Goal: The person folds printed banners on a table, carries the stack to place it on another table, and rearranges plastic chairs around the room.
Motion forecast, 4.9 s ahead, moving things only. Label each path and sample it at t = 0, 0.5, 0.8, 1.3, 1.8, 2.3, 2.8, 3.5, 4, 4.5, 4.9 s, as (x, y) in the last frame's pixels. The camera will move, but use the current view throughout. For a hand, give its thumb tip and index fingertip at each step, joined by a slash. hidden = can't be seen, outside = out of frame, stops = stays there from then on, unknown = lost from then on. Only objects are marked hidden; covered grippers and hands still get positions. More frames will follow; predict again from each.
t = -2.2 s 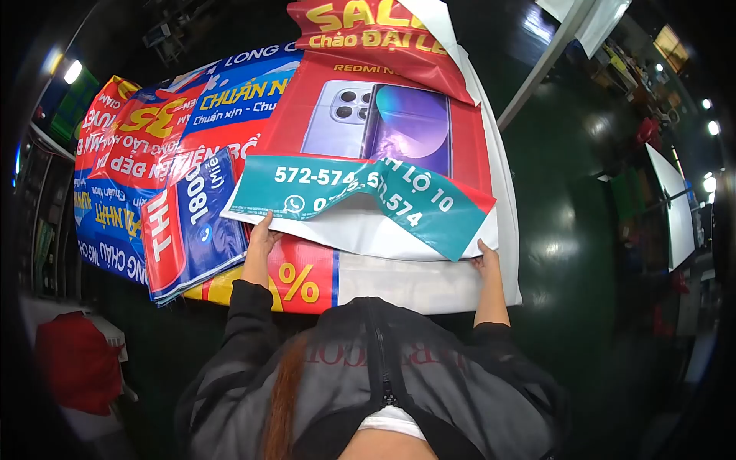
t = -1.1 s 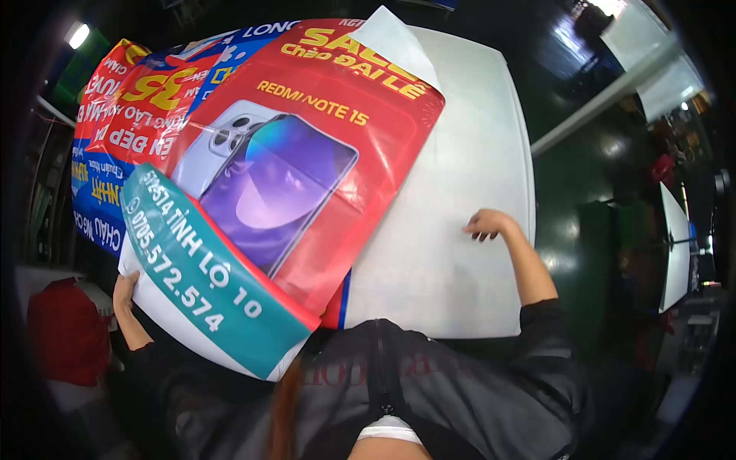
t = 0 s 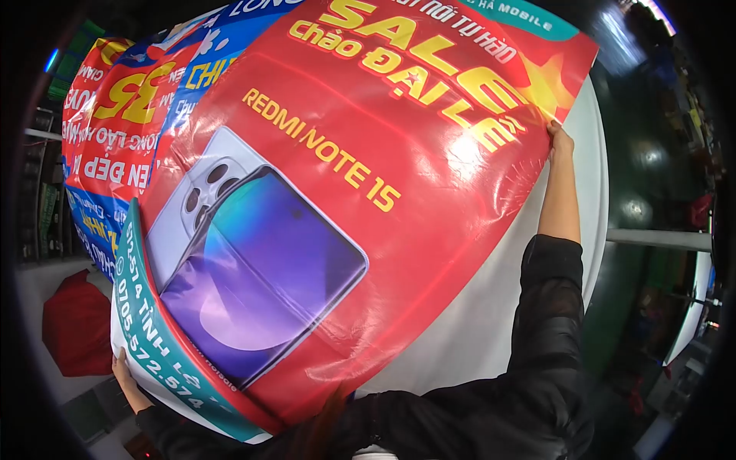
red Redmi phone sale banner: (299, 236) (309, 230) (327, 206) (343, 216) (424, 188) (456, 235) (449, 217) (475, 243) (469, 237) (469, 250) (472, 251)
left hand: (120, 348)/(119, 344) (114, 346)/(117, 343) (126, 334)/(131, 321) (139, 343)/(146, 330) (280, 395)/(283, 384) (383, 416)/(394, 415) (335, 434)/(343, 427) (294, 310)/(292, 313) (295, 301)/(299, 295) (293, 307)/(300, 299) (295, 310)/(303, 304)
right hand: (546, 124)/(549, 120) (427, 268)/(448, 225) (546, 149)/(571, 138) (478, 278)/(507, 274) (631, 184)/(631, 188) (535, 366)/(561, 347) (514, 343)/(550, 319) (541, 379)/(560, 380) (537, 383)/(557, 383) (538, 385)/(561, 387) (540, 387)/(554, 383)

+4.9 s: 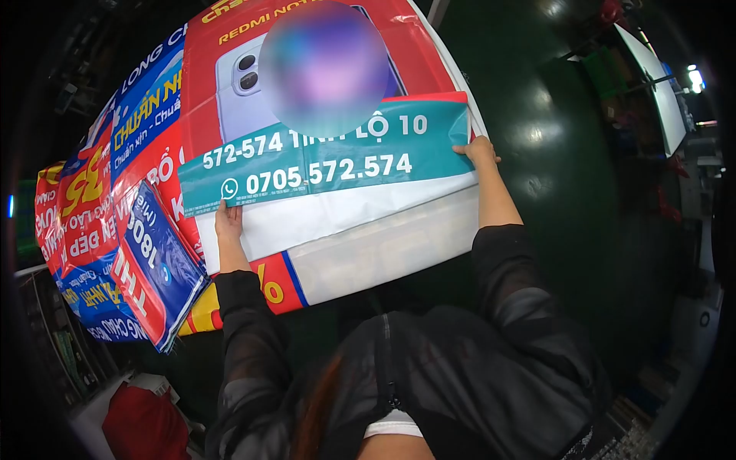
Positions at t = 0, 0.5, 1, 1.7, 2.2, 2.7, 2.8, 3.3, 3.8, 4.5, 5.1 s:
red Redmi phone sale banner: (316, 98) (320, 82) (364, 153) (355, 269) (344, 244) (274, 100) stops
stack of folded red and blue banners: (155, 262) (155, 262) (155, 262) (155, 262) (155, 262) (155, 262) (155, 262) (155, 262) (155, 262) (154, 274) (151, 279)
left hand: (222, 200)/(228, 198) (172, 229)/(177, 222) (202, 331)/(206, 310) (325, 397)/(324, 389) (338, 389)/(340, 383) (310, 355)/(308, 354) (296, 348)/(297, 346) (273, 354)/(274, 349) (168, 355)/(165, 356) (140, 317)/(135, 324) (127, 313)/(133, 313)
right hand: (455, 152)/(476, 147) (480, 110)/(485, 93) (565, 203)/(564, 180) (524, 291)/(526, 280) (511, 295)/(514, 285) (511, 259)/(515, 256) (518, 240)/(524, 236) (494, 226)/(518, 203) (256, 251)/(250, 235) (162, 232)/(178, 219) (154, 236)/(165, 230)

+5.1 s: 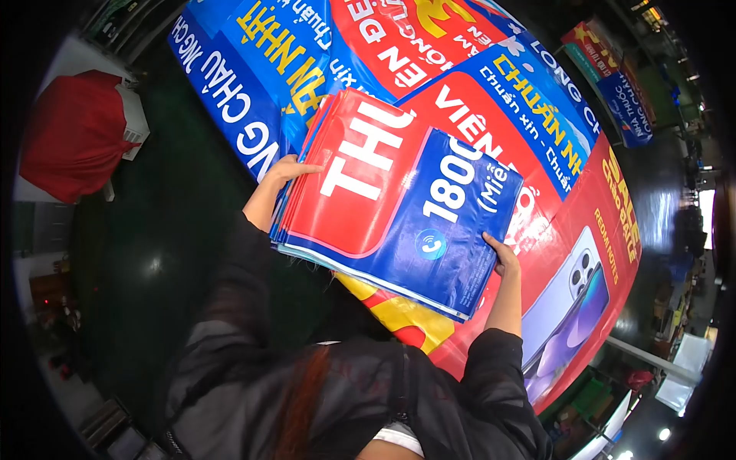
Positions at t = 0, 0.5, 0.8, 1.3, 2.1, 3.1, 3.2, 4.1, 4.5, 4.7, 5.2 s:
stack of folded red and blue banners: (397, 205) (401, 206) (408, 225) (348, 314) (99, 177) (107, 50) (116, 43) outside outside outside (142, 14)
left hand: (323, 167)/(309, 164) (329, 167)/(323, 159) (360, 201)/(353, 183) (338, 336)/(329, 297) (95, 180)/(110, 181) (93, 63)/(99, 63) (92, 46)/(97, 45) outside outside outside outside
right hand: (485, 235)/(483, 236) (480, 237)/(479, 236) (483, 244)/(482, 241) (367, 326)/(387, 310) (103, 182)/(105, 174) (103, 57)/(107, 51) (113, 47)/(115, 42) outside outside outside (127, 18)/(125, 23)

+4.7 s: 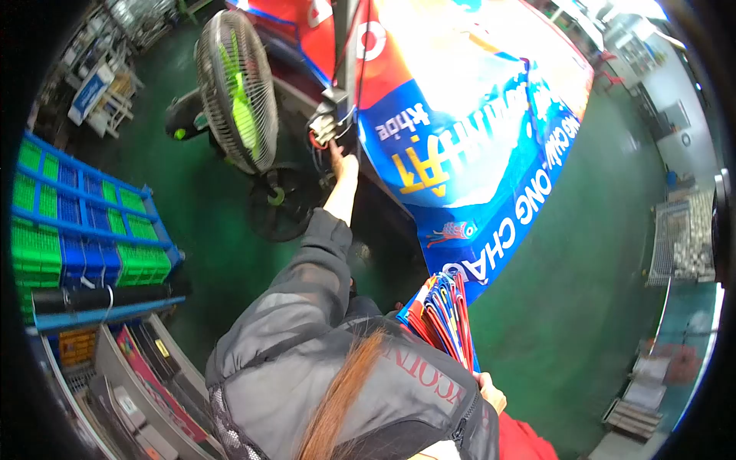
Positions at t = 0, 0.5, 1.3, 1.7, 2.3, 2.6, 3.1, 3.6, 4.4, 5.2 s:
stack of folded red and blue banners: (443, 316) (496, 350) (595, 302) (630, 248) (647, 178) (649, 158) (647, 133) (637, 97) (623, 63) (607, 36)
left hand: (350, 157)/(331, 140) (360, 203)/(360, 196) (563, 284)/(561, 286) (624, 241)/(620, 244) (645, 172)/(649, 163) (648, 151)/(653, 150) (649, 130)/(653, 130) (643, 98)/(645, 96) (627, 64)/(628, 62) (609, 36)/(609, 34)
right hand: (466, 380)/(474, 376) (500, 396)/(509, 391) (595, 332)/(596, 334) (634, 269)/(635, 273) (649, 197)/(650, 196) (651, 174)/(652, 174) (651, 148)/(652, 149) (642, 112)/(642, 111) (626, 72)/(627, 69) (610, 43)/(610, 41)

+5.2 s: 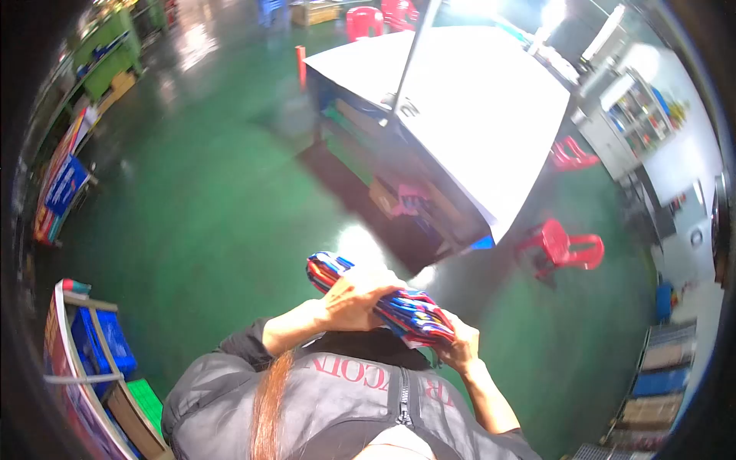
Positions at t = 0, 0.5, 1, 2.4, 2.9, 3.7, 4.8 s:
stack of folded red and blue banners: (385, 301) (271, 110) (323, 18) hidden hidden hidden hidden
left hand: (387, 317)/(404, 287) (251, 110)/(249, 84) (237, 76)/(237, 74) (263, 34)/(262, 35) outside outside outside
right hand: (425, 338)/(439, 310) (297, 130)/(300, 117) (329, 11)/(336, 9) outside outside outside outside

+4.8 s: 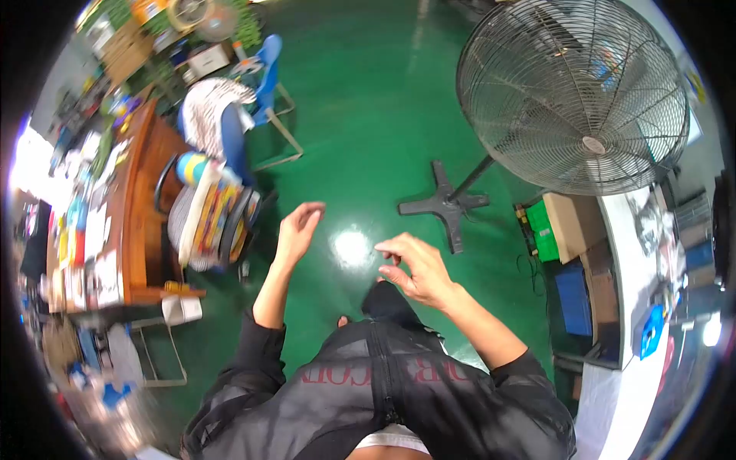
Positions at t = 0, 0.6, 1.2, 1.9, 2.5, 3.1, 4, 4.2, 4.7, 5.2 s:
left hand: (318, 213)/(322, 207) (488, 26)/(491, 28) (552, 41)/(548, 41) (557, 46)/(550, 47) (447, 156)/(439, 165) (586, 386)/(582, 386) outside outside outside outside
right hand: (382, 272)/(381, 249) (424, 197)/(426, 200) (339, 221)/(341, 225) (352, 343)/(354, 342) (433, 365)/(432, 366) (466, 439)/(464, 438) outside outside outside outside

